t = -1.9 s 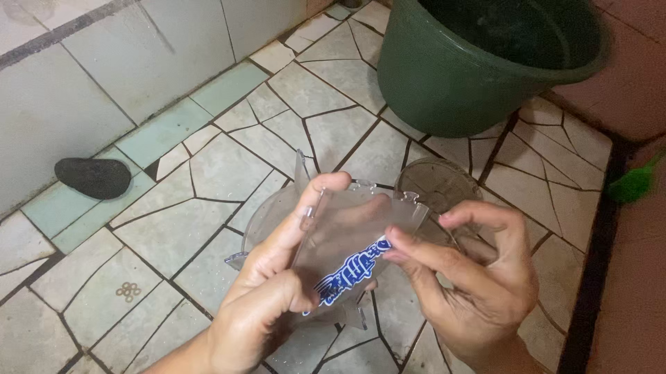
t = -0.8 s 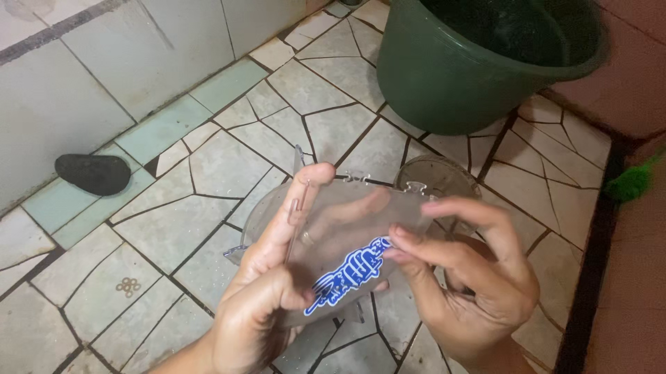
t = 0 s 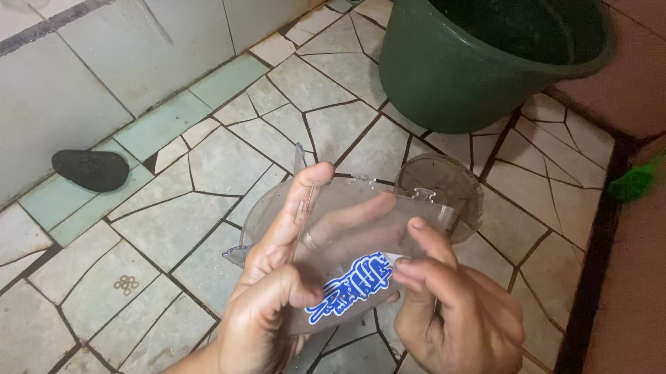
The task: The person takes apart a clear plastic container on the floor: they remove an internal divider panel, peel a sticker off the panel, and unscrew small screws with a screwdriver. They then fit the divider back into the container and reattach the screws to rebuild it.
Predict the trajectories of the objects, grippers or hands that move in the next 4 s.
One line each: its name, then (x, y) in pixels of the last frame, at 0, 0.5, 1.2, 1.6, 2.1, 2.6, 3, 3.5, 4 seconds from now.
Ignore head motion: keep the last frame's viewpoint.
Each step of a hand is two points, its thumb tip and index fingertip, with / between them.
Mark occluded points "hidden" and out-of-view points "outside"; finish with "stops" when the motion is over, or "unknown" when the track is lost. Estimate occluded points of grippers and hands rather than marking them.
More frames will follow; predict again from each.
clear curved plastic panel: (359, 247) (355, 244) (357, 248) (354, 251) (349, 237) (360, 257) (365, 269) (327, 231) (344, 239)
blue and white sticker: (351, 287) (343, 287) (344, 290) (348, 286) (347, 276) (338, 309) (351, 326) (321, 277) (324, 296)
left hand: (301, 305)/(330, 163) (298, 304)/(321, 163) (307, 299)/(311, 165) (301, 299)/(312, 158) (315, 311)/(338, 169) (295, 297)/(344, 169) (300, 329)/(353, 172) (298, 264)/(318, 142) (309, 275)/(340, 167)
right hand: (401, 255)/(417, 257) (375, 289)/(387, 282) (360, 309)/(378, 290) (400, 310)/(414, 266) (359, 269)/(366, 231) (379, 284)/(385, 278) (391, 307)/(403, 291) (357, 297)/(364, 243) (364, 272)/(353, 268)

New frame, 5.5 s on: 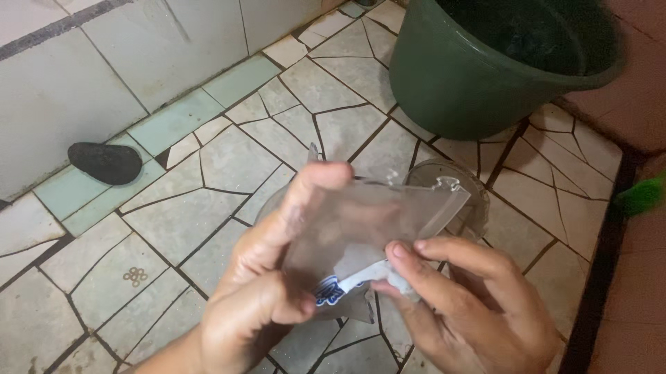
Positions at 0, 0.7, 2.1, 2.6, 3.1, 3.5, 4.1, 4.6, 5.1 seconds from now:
clear curved plastic panel: (366, 231) (367, 237) (326, 211) (311, 209) (320, 215) (334, 215) (348, 219) (348, 213) (351, 233)
blue and white sticker: (354, 282) (351, 283) (369, 262) (332, 255) (338, 271) (338, 276) (353, 283) (391, 262) (387, 204)
small metal screwdriver tool: hidden hidden hidden hidden hidden hidden hidden (382, 287) (421, 281)
left hand: (288, 313)/(347, 170) (303, 281)/(328, 146) (317, 294)/(269, 156) (275, 261)/(279, 187) (278, 251)/(290, 186) (255, 219)/(277, 153) (253, 198)/(282, 145) (291, 178)/(316, 140) (335, 215)/(342, 162)
right hand: (377, 295)/(391, 259) (386, 255)/(402, 250) (434, 223)/(445, 192) (335, 265)/(347, 234) (347, 250)/(356, 249) (359, 260)/(365, 260) (374, 285)/(383, 281) (435, 252)/(425, 242) (403, 215)/(391, 199)

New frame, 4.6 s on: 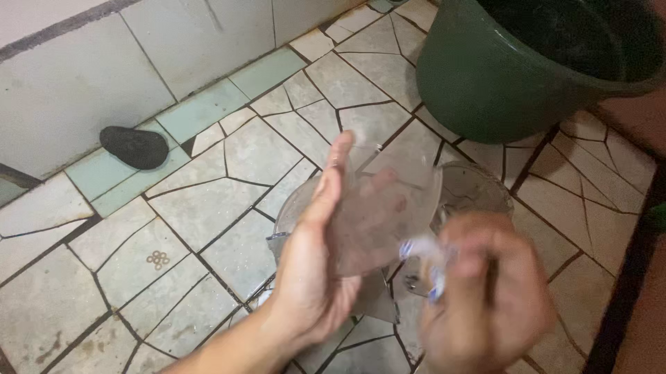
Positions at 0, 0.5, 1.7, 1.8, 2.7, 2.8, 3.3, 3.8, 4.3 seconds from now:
clear curved plastic panel: (383, 208) (380, 230) (377, 246) stops
blue and white sticker: (425, 260) (417, 203) (401, 205) (422, 221) (424, 216) (427, 222) (418, 209) (415, 213) (403, 193)
small metal screwdriver tool: (414, 284) (450, 282) (447, 293) (463, 280) (472, 276) (466, 283) (481, 283) (497, 282) hidden
left hand: (328, 170)/(350, 135) (363, 211)/(372, 159) (389, 214)/(400, 210) (381, 210)/(391, 207) (420, 231)/(404, 174) (413, 226)/(405, 194) (399, 212)/(418, 206) (396, 215)/(400, 215) (390, 208)/(408, 202)
right hand: (471, 252)/(460, 242) (434, 214)/(421, 198) (430, 206)/(431, 166) (458, 190)/(475, 151) (443, 222)/(437, 214) (449, 222)/(442, 215) (417, 233)/(429, 211) (428, 229)/(441, 212) (418, 232)/(413, 205)

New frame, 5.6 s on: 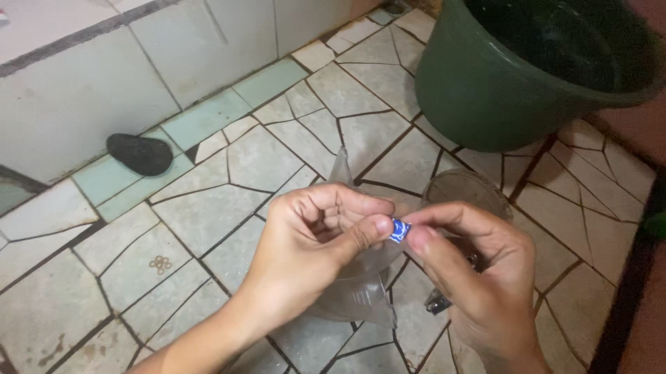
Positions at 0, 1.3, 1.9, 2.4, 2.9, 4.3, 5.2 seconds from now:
clear curved plastic panel: (373, 249) hidden hidden hidden hidden (360, 200) (467, 176)
small metal screwdriver tool: (454, 283) hidden outside hidden hidden hidden (510, 295)

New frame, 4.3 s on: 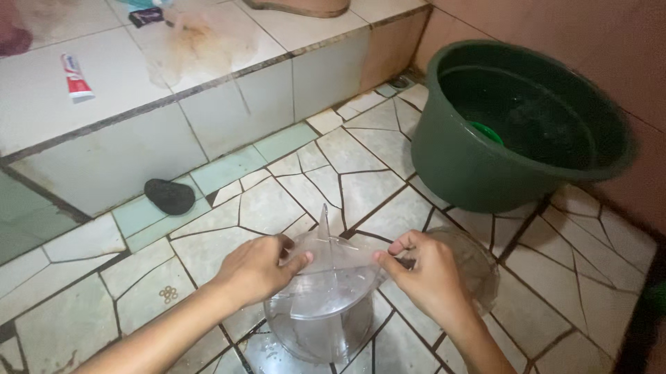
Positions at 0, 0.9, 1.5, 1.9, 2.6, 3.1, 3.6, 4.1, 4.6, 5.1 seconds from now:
clear curved plastic panel: (338, 260) (412, 252) (493, 260) (520, 273) (475, 271) (480, 266) (469, 270) (456, 275) stops
small metal screwdriver tool: hidden (463, 360) (513, 363) (540, 348) hidden hidden hidden (415, 361) outside outside
left hand: (308, 259)/(287, 248) (370, 240)/(375, 235) (435, 255)/(471, 226) (488, 258)/(481, 253) (466, 278)/(445, 264) (470, 279)/(461, 262) (549, 247)/(540, 210) (324, 248)/(331, 232) (305, 259)/(315, 279) (289, 237)/(305, 267)
right hand: (380, 257)/(395, 254) (483, 283)/(451, 280) (540, 306)/(536, 299) (555, 302)/(559, 300) (493, 289)/(494, 290) (504, 279)/(508, 283) (527, 239)/(514, 231) (403, 303)/(391, 296) (357, 324)/(351, 307) (346, 346)/(342, 323)

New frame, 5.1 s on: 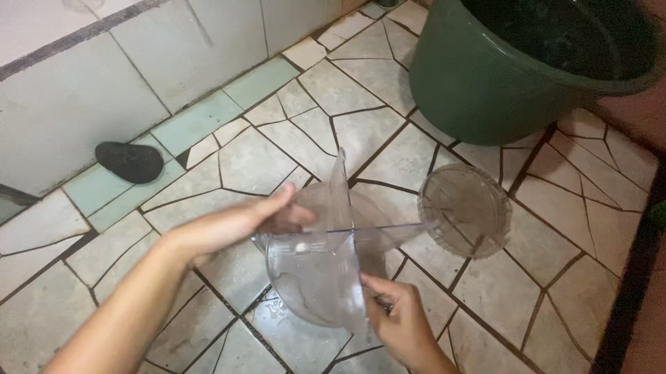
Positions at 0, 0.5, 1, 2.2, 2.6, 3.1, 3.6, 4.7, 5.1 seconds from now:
clear plastic cross divider with round base: (331, 252) (333, 246) (334, 244) (335, 242) (342, 239) (331, 238) (336, 244) (361, 258) (359, 252)
small metal screwdriver tool: (414, 328) (424, 323) (434, 320) (429, 270) (423, 316) (406, 311) (444, 318) (433, 282) (430, 266)
left hand: (288, 187)/(307, 221) (276, 184)/(260, 158) (369, 269)/(335, 205) (329, 326)/(340, 291) (328, 311)/(349, 296) (328, 300)/(347, 288) (343, 302)/(369, 284) (369, 290)/(383, 275) (368, 281)/(376, 272)
right hand: (361, 298)/(353, 275) (336, 325)/(333, 289) (406, 319)/(401, 307) (418, 250)/(411, 233) (399, 296)/(413, 270) (394, 279)/(390, 279) (452, 301)/(439, 294) (429, 281)/(427, 267) (428, 276)/(429, 265)

